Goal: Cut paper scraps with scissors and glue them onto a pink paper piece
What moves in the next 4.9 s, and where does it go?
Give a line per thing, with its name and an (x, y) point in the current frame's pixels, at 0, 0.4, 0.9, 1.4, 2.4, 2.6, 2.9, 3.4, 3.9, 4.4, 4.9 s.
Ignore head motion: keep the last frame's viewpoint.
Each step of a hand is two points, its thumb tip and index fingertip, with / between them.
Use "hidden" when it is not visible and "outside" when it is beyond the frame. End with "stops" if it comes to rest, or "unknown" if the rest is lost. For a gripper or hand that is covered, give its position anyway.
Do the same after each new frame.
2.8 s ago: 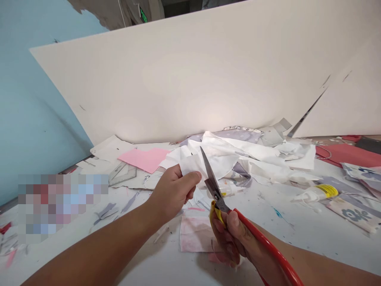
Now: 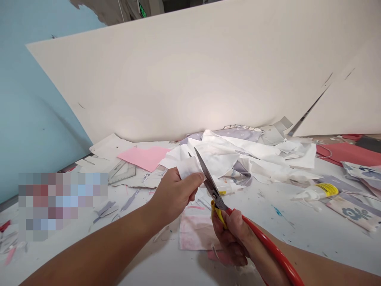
scissors with red and yellow handles: (220, 203) (221, 204) (220, 205) (220, 206) (227, 189) (231, 195) (233, 203) stops
small white paper scrap: (189, 168) (190, 168) (189, 168) (189, 169) (200, 179) (205, 192) (197, 214) (198, 235) (195, 224) (195, 220) (193, 236)
left hand: (199, 176)/(187, 196) (201, 177)/(189, 196) (201, 177)/(189, 197) (200, 177)/(188, 196) (210, 188)/(200, 182) (211, 209)/(207, 194) (191, 229)/(201, 217) (191, 232)/(195, 243) (188, 231)/(189, 226) (187, 226)/(189, 222) (193, 236)/(192, 217)
right hand: (228, 213)/(223, 241) (223, 210)/(229, 244) (217, 209)/(232, 243) (217, 206)/(230, 239) (235, 200)/(245, 203) (247, 215)/(253, 212) (250, 222)/(262, 220) (206, 238)/(200, 219) (207, 226)/(199, 218) (208, 229)/(197, 218) (201, 241)/(201, 241)

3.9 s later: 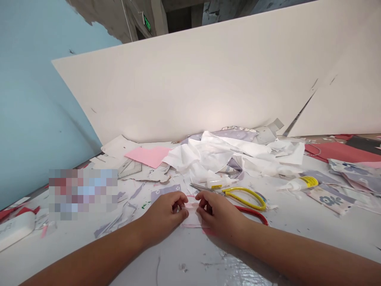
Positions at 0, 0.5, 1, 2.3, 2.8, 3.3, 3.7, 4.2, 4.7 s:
scissors with red and yellow handles: (223, 192) (223, 192) (223, 192) (225, 194) (216, 179) (211, 185) (227, 179) (227, 173) (226, 174)
small white paper scrap: (192, 207) (191, 203) (189, 213) (176, 187) (174, 185) (173, 181) (202, 194) (209, 192) (193, 171)
left hand: (186, 211)/(187, 207) (185, 206)/(186, 204) (190, 214)/(189, 200) (180, 189)/(178, 191) (178, 188)/(175, 192) (178, 180)/(176, 183) (210, 195)/(204, 196) (210, 201)/(211, 204) (195, 173)/(195, 179)
right hand: (201, 208)/(195, 203) (202, 209)/(193, 202) (195, 216)/(196, 217) (253, 205)/(252, 203) (208, 194)/(215, 199) (216, 192)/(211, 209) (209, 194)/(213, 191) (219, 190)/(220, 186) (215, 183)/(212, 184)

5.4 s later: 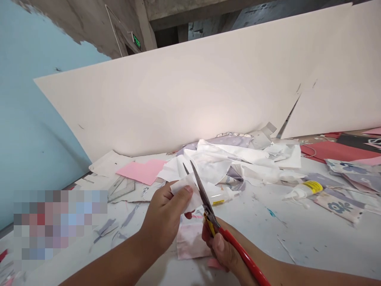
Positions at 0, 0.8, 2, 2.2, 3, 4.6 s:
scissors with red and yellow handles: (213, 220) (211, 220) (212, 219) (211, 220) hidden (213, 207)
small white paper scrap: (187, 191) (190, 195) (192, 195) (191, 195) (190, 195) (172, 173)
left hand: (190, 186)/(188, 208) (194, 189)/(194, 209) (194, 188)/(193, 206) (194, 188)/(193, 206) (194, 188)/(193, 207) (176, 178)/(172, 189)
right hand: (213, 239)/(198, 242) (208, 226)/(209, 256) (209, 219)/(201, 241) (208, 222)/(208, 250) unknown

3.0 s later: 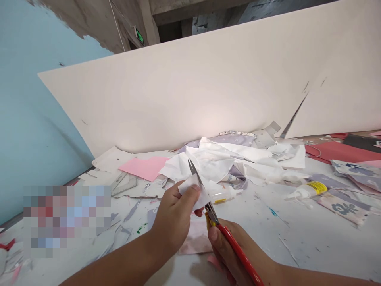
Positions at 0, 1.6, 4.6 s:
small white paper scrap: (193, 191) (175, 170) (183, 177)
left hand: (197, 185)/(196, 204) (180, 175)/(176, 186) (188, 184)/(184, 193)

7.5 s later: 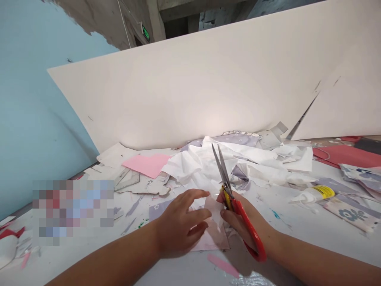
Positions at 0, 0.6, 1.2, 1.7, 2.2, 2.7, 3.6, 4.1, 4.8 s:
scissors with red and yellow handles: (229, 195) (223, 201) (221, 206) (226, 200) (229, 198) (228, 203) (234, 193) (231, 193) (235, 191)
small white paper scrap: (214, 208) (207, 210) (207, 216) (208, 210) (208, 208) (208, 210) (206, 199) (210, 208) (214, 212)
left hand: (201, 220)/(210, 219) (201, 217)/(201, 219) (207, 220)/(204, 220) (206, 208)/(198, 206) (207, 209)/(197, 203) (207, 210)/(196, 203) (213, 203)/(207, 211) (212, 219)/(203, 221) (215, 218)/(206, 226)
right hand: (224, 214)/(222, 207) (222, 220)/(218, 207) (221, 225)/(217, 214) (213, 214)/(219, 205) (216, 206)/(219, 203) (216, 211)/(220, 207) (213, 204)/(221, 204) (213, 206)/(218, 203) (215, 203)/(219, 201)

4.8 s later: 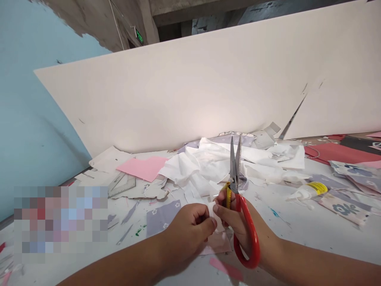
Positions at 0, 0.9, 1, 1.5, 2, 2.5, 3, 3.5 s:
scissors with red and yellow handles: (235, 191) (214, 208) (214, 208) (213, 211) (213, 211) (212, 210) (212, 210) hidden
small white paper scrap: (214, 214) (181, 177) (180, 176) (183, 177) (180, 175) (178, 173) (181, 176) (183, 177)
left hand: (216, 220)/(207, 229) (182, 178)/(180, 192) (181, 178)/(178, 192) (183, 180)/(181, 194) (181, 178)/(178, 192) (178, 175)/(176, 190) (182, 178)/(180, 190) (185, 180)/(183, 191)
right hand: (215, 204)/(219, 202) (208, 214)/(210, 228) (210, 214)/(212, 232) (210, 216)/(217, 238) (210, 218)/(210, 233) (209, 219)/(208, 231) (209, 216)/(208, 231) unknown

